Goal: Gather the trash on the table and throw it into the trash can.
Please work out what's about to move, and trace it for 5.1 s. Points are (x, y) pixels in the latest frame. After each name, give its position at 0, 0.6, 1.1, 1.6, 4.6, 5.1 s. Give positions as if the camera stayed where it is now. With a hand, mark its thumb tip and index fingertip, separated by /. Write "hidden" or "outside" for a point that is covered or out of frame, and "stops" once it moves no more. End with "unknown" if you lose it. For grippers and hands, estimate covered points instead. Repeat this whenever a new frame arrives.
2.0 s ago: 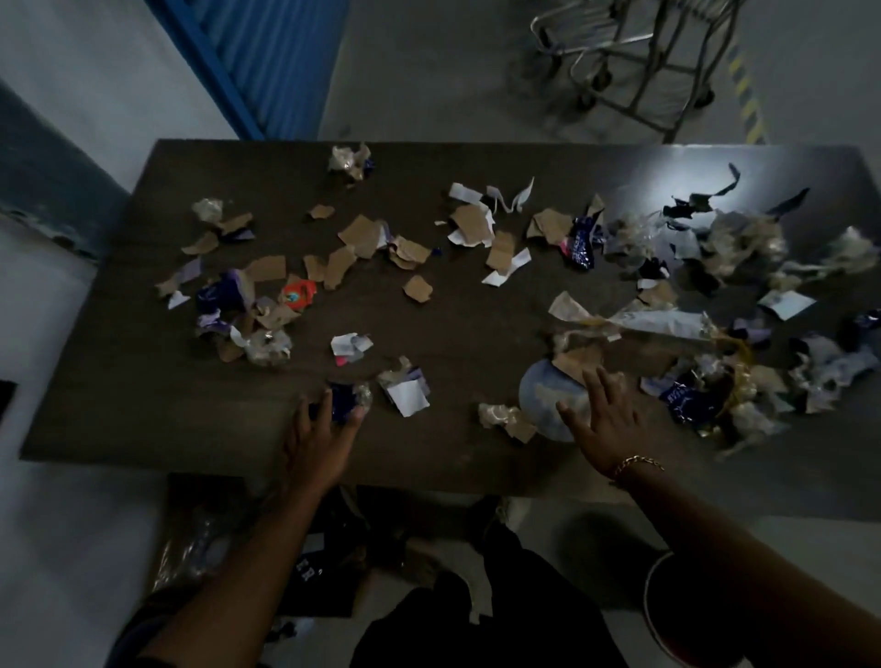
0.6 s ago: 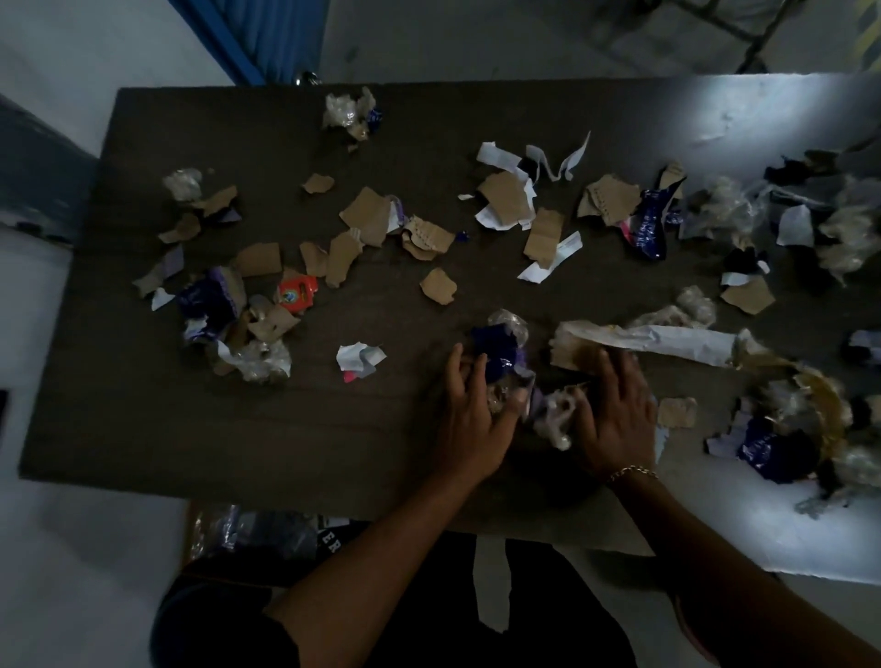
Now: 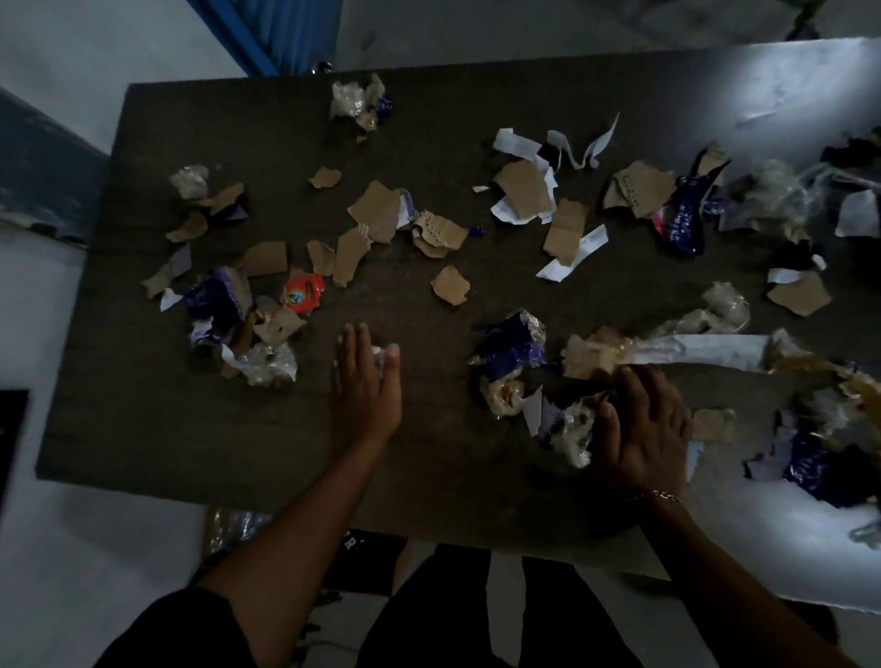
cardboard, paper and plastic scraps: (523, 269) (523, 269) (523, 269) (391, 248) hidden (511, 292)
bunch of purple wrappers and scraps: (218, 303) (218, 303) (215, 295) (367, 286) (498, 350) (498, 350)
white and pink paper scrap: (377, 358) (484, 366) (481, 369) (481, 369) hidden hidden
red wrapper piece: (303, 291) (303, 291) (303, 291) (381, 265) (529, 291) (529, 291)
left hand: (388, 345)/(359, 322) (495, 360)/(471, 323) (237, 293)/(198, 286) (377, 295)/(352, 276) unknown

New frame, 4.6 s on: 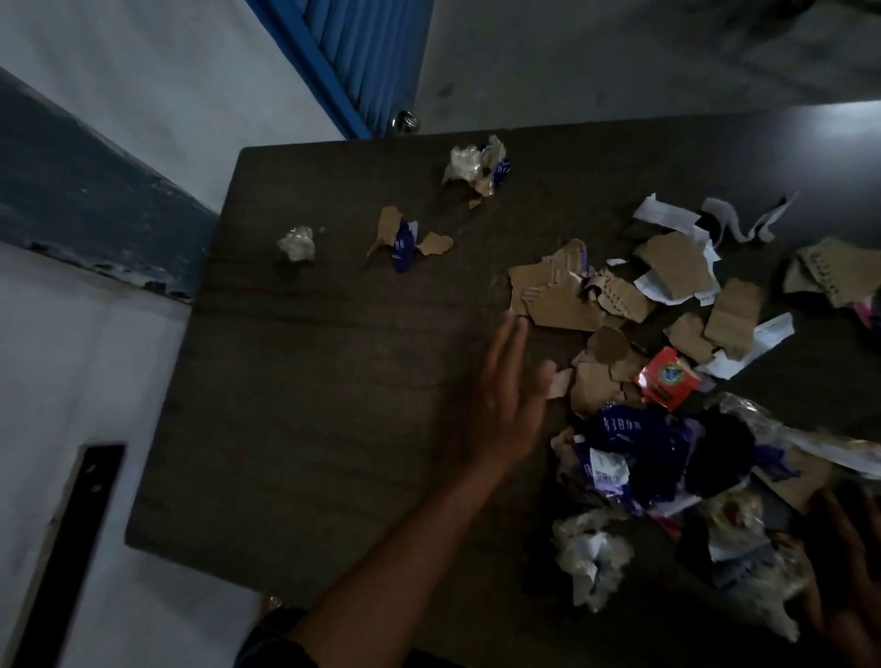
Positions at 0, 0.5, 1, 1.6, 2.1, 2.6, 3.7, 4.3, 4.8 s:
cardboard, paper and plastic scraps: hidden (635, 371) (654, 378) (679, 388) (673, 383) (673, 383) (686, 382) (694, 386) (734, 396)
red wrapper piece: (668, 377) (668, 377) (668, 377) (740, 408) (741, 400) stops
small clear plastic wad: (297, 244) hidden hidden (594, 368) hidden hidden hidden hidden hidden
crumpled clear and purple wrapper: (478, 165) (478, 165) (478, 165) (478, 165) hidden hidden (571, 406) (609, 412) (609, 412)

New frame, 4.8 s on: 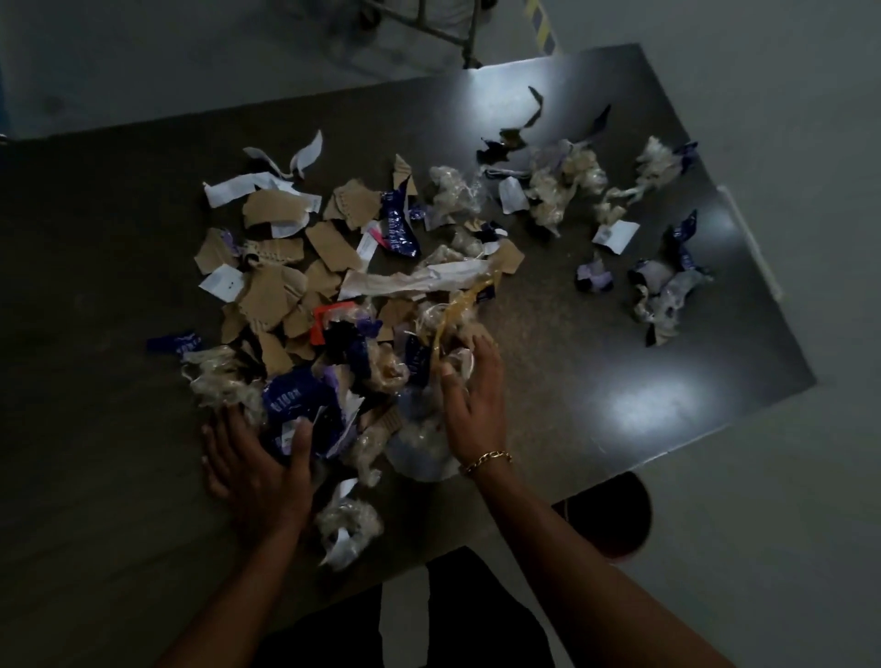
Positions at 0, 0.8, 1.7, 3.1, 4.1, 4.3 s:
cardboard, paper and plastic scraps: (358, 324) (339, 316) (352, 321) (353, 328) (365, 336) (369, 338)
tangle of brown tape and wrappers: (447, 328) (434, 322) (455, 309) (414, 264) (367, 257) (373, 353)
crumpled grey and purple wrapper: (669, 289) (636, 288) (516, 329) hidden hidden hidden
crumpled clear tape clump: (564, 182) (564, 182) (564, 182) (422, 212) hidden hidden
left hand: (302, 418)/(230, 406) (319, 421)/(235, 420) (323, 418)/(244, 424) (327, 413)/(246, 429) stops
right hand: (447, 364)/(472, 333) (635, 257)/(642, 250) (525, 281)/(531, 256) (472, 237)/(489, 205) (384, 241)/(375, 223) (400, 199)/(408, 200)

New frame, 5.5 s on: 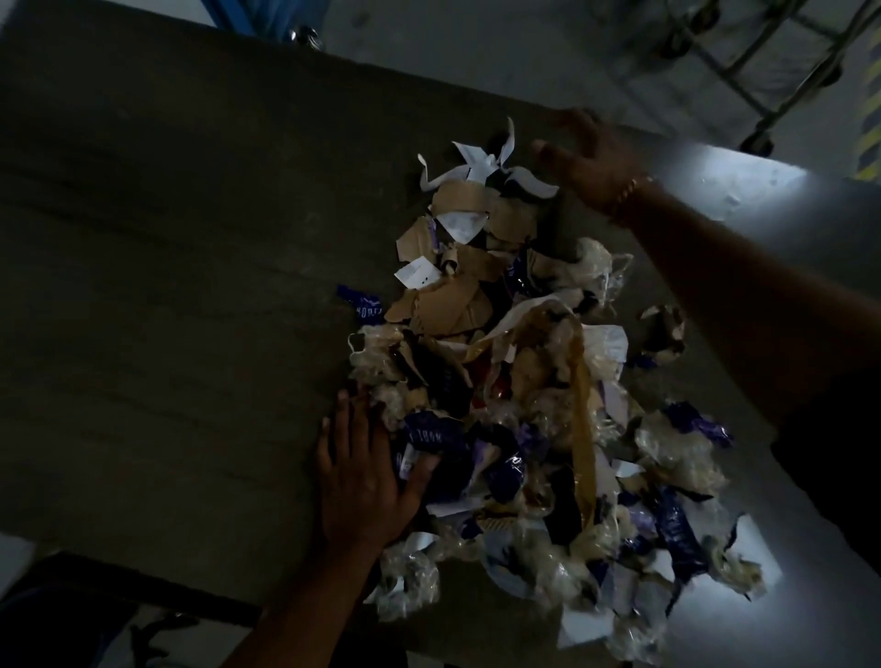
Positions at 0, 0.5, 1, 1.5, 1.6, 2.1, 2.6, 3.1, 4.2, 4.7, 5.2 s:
cardboard, paper and plastic scraps: (530, 399) (528, 420) (509, 428) (532, 429) (526, 431) (537, 435) (540, 428) (544, 428) (547, 447) (551, 437) (545, 422)
bunch of purple wrappers and scraps: (438, 438) (438, 438) (441, 439) (448, 440) (448, 443) (457, 446) (449, 437) (457, 427) (454, 459) (470, 486) (444, 477)
left hand: (429, 446)/(373, 403) (432, 449)/(377, 403) (426, 443)/(373, 397) (400, 429)/(370, 385) (408, 430)/(362, 373) (444, 423)/(412, 357) (414, 403)/(392, 387) (439, 419)/(444, 415) (417, 420)/(446, 437) (474, 463)/(479, 453) (458, 457)/(447, 429)
right hand: (524, 136)/(554, 122) (432, 239)/(439, 216) (412, 300)/(429, 246) outside/(396, 586) (370, 653)/(397, 557) (410, 535)/(503, 448) (433, 499)/(495, 427) (460, 461)/(469, 415) (474, 477)/(489, 453) (439, 511)/(484, 428) (353, 652)/(374, 566)

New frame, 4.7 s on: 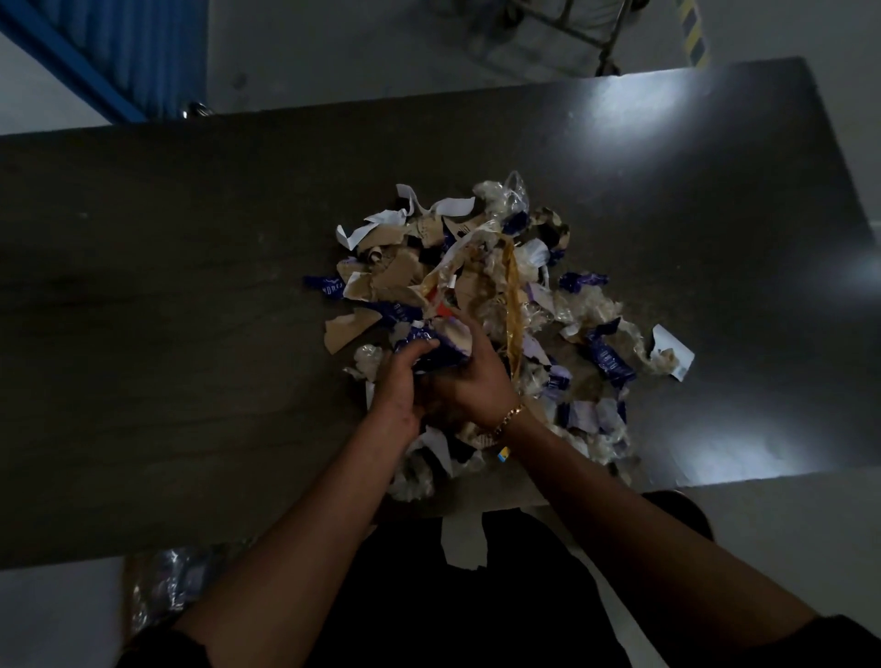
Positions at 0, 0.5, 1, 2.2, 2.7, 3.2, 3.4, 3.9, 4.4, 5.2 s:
bunch of purple wrappers and scraps: (436, 351) (421, 362) (410, 355) (452, 352) (429, 365) (363, 372) (365, 365) (489, 363) (684, 475) (655, 539)
left hand: (438, 345)/(444, 345) (428, 348)/(417, 341) (408, 339)/(406, 333) (473, 366)/(484, 362) (421, 339)/(425, 346) (330, 334)/(358, 335) (327, 332)/(361, 330) (483, 326)/(496, 318) (810, 500)/(751, 470) (703, 530)/(710, 549)
right hand: (423, 377)/(437, 319) (409, 519)/(403, 459) (480, 375)/(477, 363) (456, 334)/(456, 336) (436, 350)/(427, 347) (336, 339)/(355, 350) (341, 334)/(347, 335) (537, 337)/(508, 333) (806, 520)/(786, 502) (710, 567)/(709, 568)

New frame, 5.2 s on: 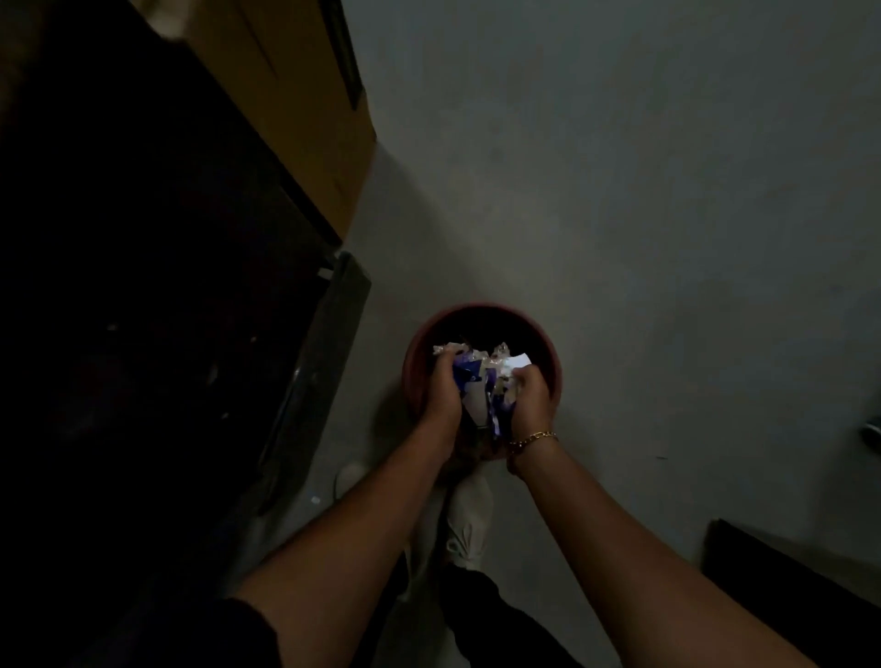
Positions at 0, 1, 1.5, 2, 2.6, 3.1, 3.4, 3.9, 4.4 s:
bunch of purple wrappers and scraps: (483, 386) (481, 359) (476, 385) (476, 385) (476, 385) hidden hidden hidden hidden
left hand: (460, 352)/(487, 359) (504, 344)/(509, 360) (470, 330)/(484, 357) unknown
right hand: (513, 374)/(505, 386) (525, 331)/(518, 361) (504, 369)/(489, 373) outside unknown

